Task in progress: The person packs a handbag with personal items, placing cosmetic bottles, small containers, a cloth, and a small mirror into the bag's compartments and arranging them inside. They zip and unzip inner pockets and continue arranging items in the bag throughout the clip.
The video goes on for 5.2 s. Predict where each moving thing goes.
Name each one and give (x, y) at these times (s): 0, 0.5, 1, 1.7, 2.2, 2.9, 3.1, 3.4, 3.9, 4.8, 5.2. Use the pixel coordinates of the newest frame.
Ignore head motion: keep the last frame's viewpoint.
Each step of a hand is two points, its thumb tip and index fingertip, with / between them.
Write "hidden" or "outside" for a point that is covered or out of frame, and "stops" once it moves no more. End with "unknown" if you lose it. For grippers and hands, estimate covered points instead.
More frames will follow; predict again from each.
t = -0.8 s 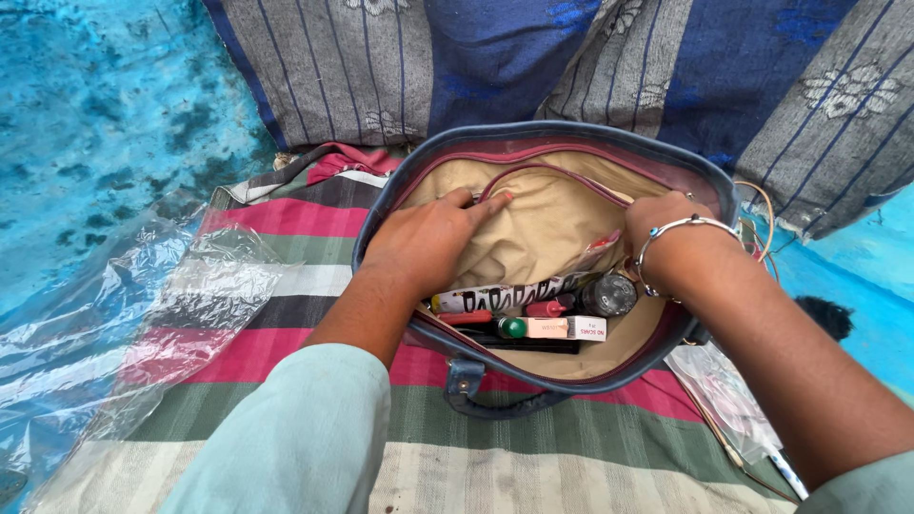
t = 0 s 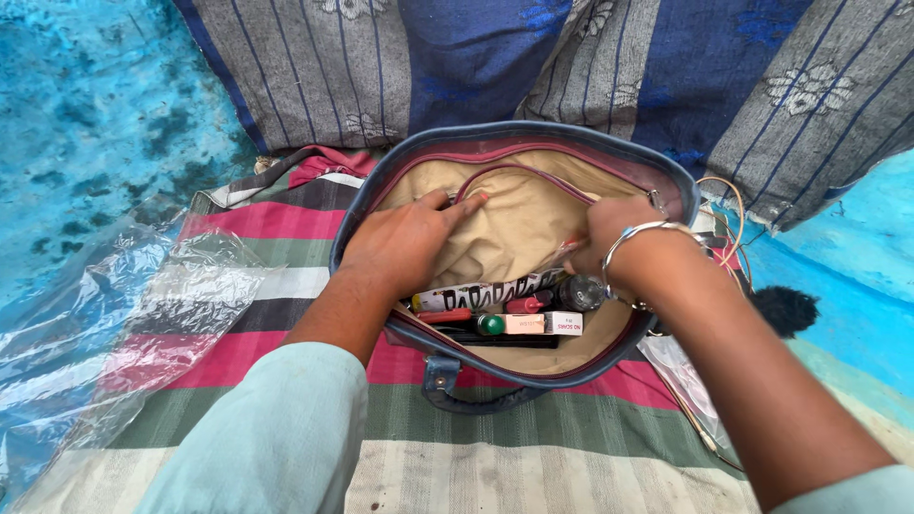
black spray bottle: hidden (789, 443) (789, 443) (846, 368) (801, 81) (500, 341) (502, 341) (512, 272) (480, 284) (467, 293) (463, 291)
left hand: (461, 275)/(486, 194) (452, 271)/(490, 193) (455, 276)/(491, 195) (469, 284)/(486, 198) (456, 275)/(486, 199) (450, 260)/(491, 196) (444, 265)/(489, 197) (438, 265)/(491, 199) (432, 256)/(487, 180) (441, 252)/(486, 183) (444, 261)/(485, 184)
right hand: (564, 270)/(582, 235) (778, 168)/(771, 162) (809, 420)/(814, 404) (814, 373)/(874, 391) (786, 149)/(807, 95) (529, 371)/(481, 320) (530, 371)/(484, 320) (510, 313)/(501, 242) (493, 302)/(480, 255) (495, 301)/(473, 275) (472, 318)/(466, 270)

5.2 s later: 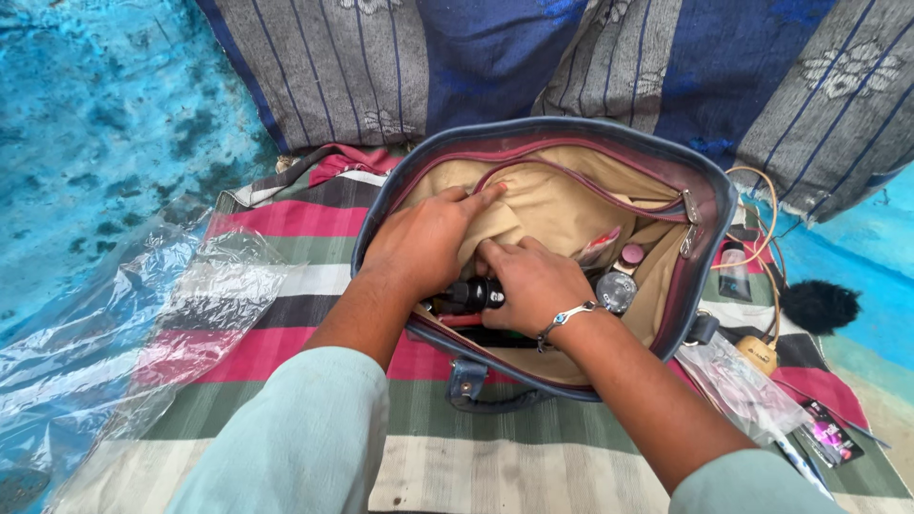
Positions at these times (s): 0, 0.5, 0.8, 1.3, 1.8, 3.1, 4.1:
right hand: (491, 321)/(485, 272) (487, 335)/(473, 285) (506, 320)/(477, 269) (507, 322)/(483, 275) (490, 312)/(482, 277) (492, 305)/(483, 286) (503, 288)/(481, 260)

